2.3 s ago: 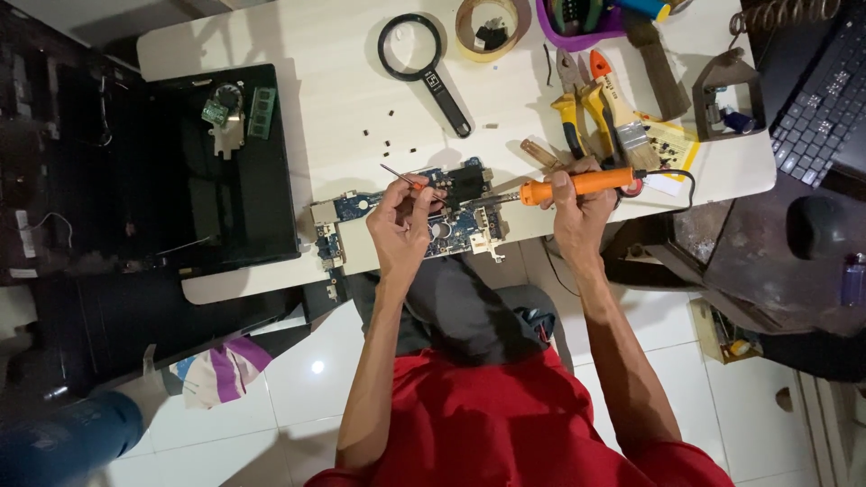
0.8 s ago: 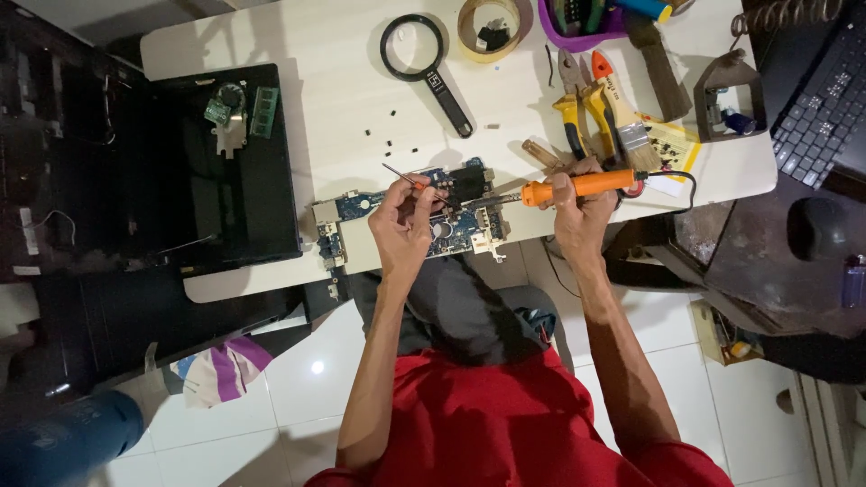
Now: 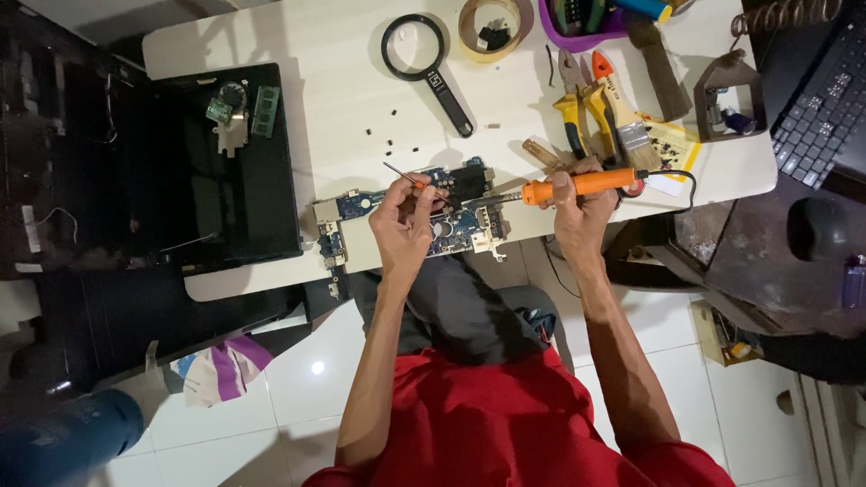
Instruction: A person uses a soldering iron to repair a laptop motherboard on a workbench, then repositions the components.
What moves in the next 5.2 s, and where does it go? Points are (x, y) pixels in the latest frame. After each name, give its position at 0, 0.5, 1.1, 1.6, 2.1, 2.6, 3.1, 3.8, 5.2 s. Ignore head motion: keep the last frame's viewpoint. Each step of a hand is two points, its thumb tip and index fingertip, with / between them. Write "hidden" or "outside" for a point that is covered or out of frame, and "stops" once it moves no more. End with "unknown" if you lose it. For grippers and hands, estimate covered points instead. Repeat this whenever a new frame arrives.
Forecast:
orange soldering iron: (564, 187) (563, 186) (543, 216) (535, 215) (539, 216) (536, 236) (560, 220) (588, 179) (571, 161)
right hand: (563, 171)/(564, 177) (565, 172)/(568, 178) (528, 204)/(535, 207) (517, 209)/(523, 205) (526, 205)/(533, 206) (519, 228)/(510, 219) (554, 208)/(553, 198) (569, 174)/(583, 165) (558, 151)/(552, 156)

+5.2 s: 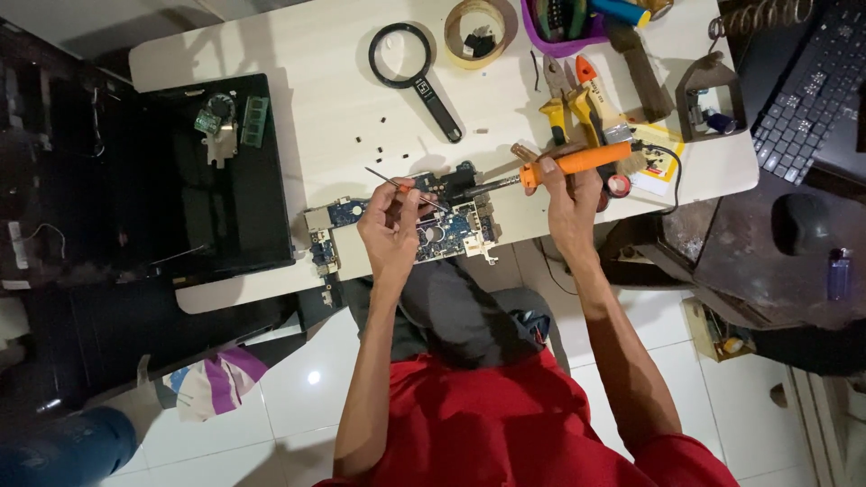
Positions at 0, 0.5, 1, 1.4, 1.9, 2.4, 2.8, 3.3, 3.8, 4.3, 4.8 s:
orange soldering iron: (560, 166) (553, 170) (549, 173) (549, 179) stops
right hand: (547, 157)/(541, 162) (533, 165)/(532, 170) (530, 168)/(531, 170) (532, 170)/(537, 172) stops

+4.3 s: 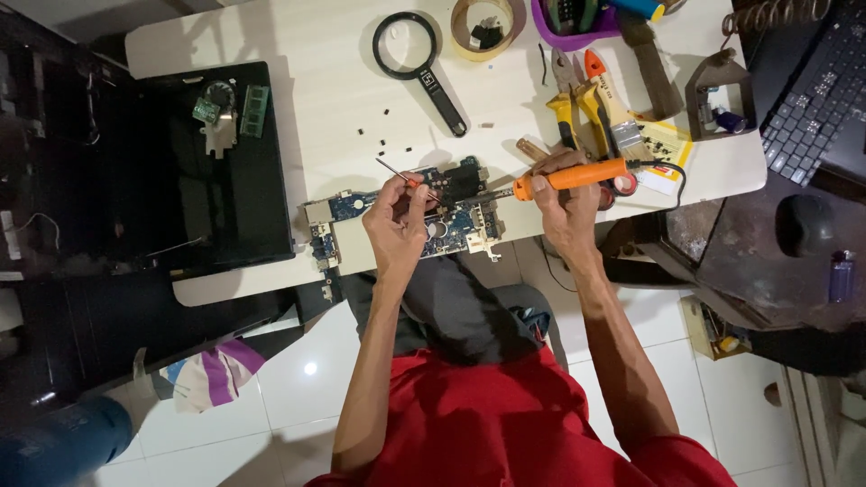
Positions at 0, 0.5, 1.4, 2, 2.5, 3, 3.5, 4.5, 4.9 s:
orange soldering iron: (555, 180) (555, 180) (569, 177) (595, 170) (596, 165) stops
small red screwdriver: (410, 183) (410, 183) (409, 183) (371, 158) (374, 154) stops
left hand: (422, 189)/(423, 178) (423, 189)/(424, 178) (423, 189)/(423, 177) (384, 170)/(379, 148) (381, 161)/(370, 144) (451, 212)/(447, 211) (449, 208)/(446, 211) (465, 257)/(443, 164) (467, 227)/(420, 154)
right hand: (536, 171)/(545, 171) (536, 171)/(544, 172) (556, 164)/(558, 165) (583, 163)/(591, 131) (584, 159)/(592, 128) (578, 160)/(587, 130) stops

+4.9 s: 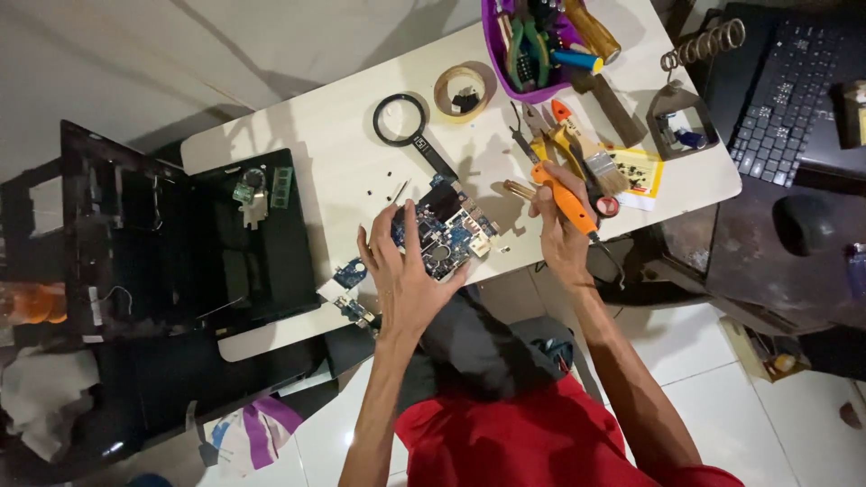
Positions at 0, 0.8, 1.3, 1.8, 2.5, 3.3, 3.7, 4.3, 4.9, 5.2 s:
orange soldering iron: (558, 191) (557, 191) (555, 193) (540, 199) (528, 218) (526, 227) (532, 209) (523, 212) stops
blue laptop motherboard: (425, 243) (433, 241) (447, 248) (441, 254) stops
left hand: (464, 261)/(411, 202) (478, 262)/(417, 205) (485, 277)/(442, 211) (426, 379)/(411, 361) (435, 362)/(393, 340) (374, 304)/(364, 296) (389, 320)/(354, 299) (388, 313)/(348, 304) (386, 310)/(344, 304) (385, 318)/(355, 304)
right hand: (546, 187)/(545, 162) (543, 186)/(543, 162) (543, 188)/(544, 164) (530, 201)/(531, 175) (516, 222)/(512, 194) (511, 228)/(510, 199) (531, 227)/(524, 208) (510, 213)/(514, 184) (503, 217)/(504, 190) (508, 216)/(508, 190)

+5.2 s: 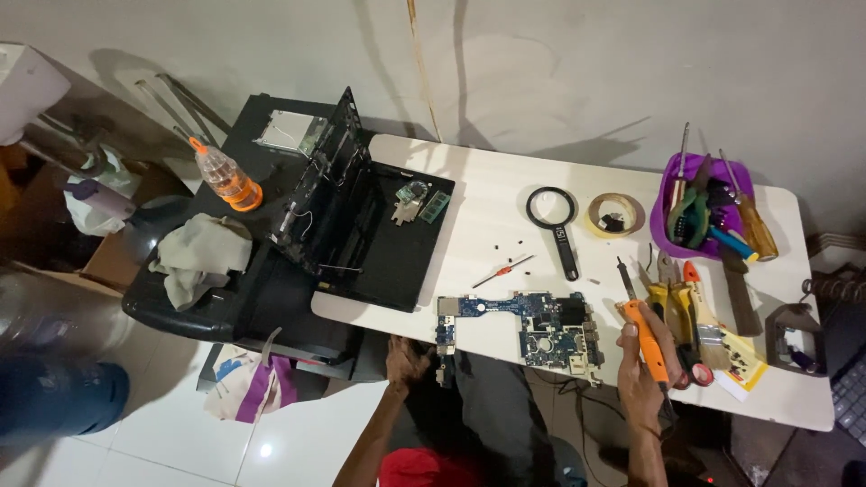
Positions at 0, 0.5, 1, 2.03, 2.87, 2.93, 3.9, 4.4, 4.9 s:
orange soldering iron: (643, 333) (652, 332) (660, 330) (674, 331) outside outside outside outside outside
left hand: (430, 353)/(410, 326) (431, 353)/(406, 325) (426, 353)/(406, 323) (401, 337)/(406, 330) unknown
right hand: (634, 328)/(642, 308) (637, 326)/(645, 307) (636, 328)/(644, 308) (644, 328)/(652, 310) outside outside outside outside/(851, 356) (549, 369)/(603, 329)

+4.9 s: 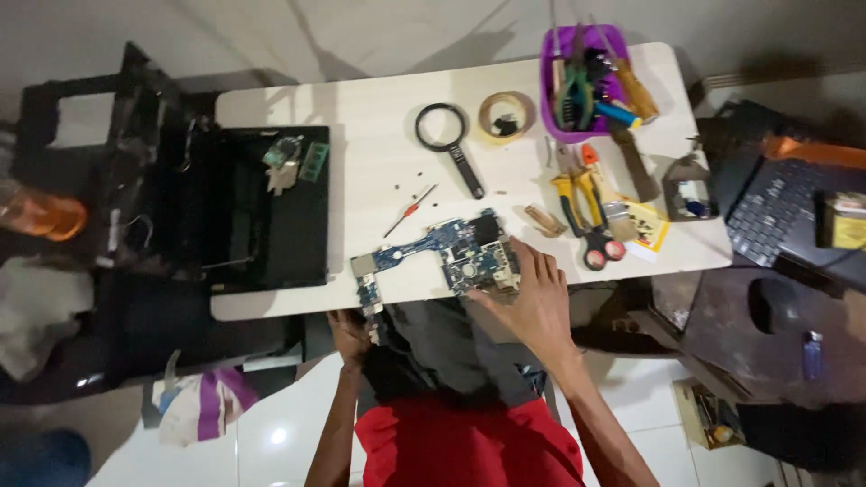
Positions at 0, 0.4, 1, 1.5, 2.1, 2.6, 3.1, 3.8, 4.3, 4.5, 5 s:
tiny black chip: (396, 187) (396, 187) (396, 187) (396, 187) (396, 187) (394, 180) (413, 171) (409, 172) stops
left hand: (375, 320)/(336, 295) (373, 324)/(337, 308) (344, 354)/(330, 336) (353, 299)/(363, 295) (381, 212)/(380, 202) (389, 183)/(391, 178) (412, 178)/(413, 171) (408, 173)/(407, 170) (395, 166)/(398, 160) (347, 155)/(346, 145) (282, 158)/(266, 150)
right hand: (470, 296)/(510, 240) (447, 293)/(502, 228) (457, 282)/(511, 224) (460, 291)/(518, 226) (466, 291)/(516, 229) (468, 286)/(515, 228) (470, 284)/(516, 228) (477, 284)/(515, 233) stops

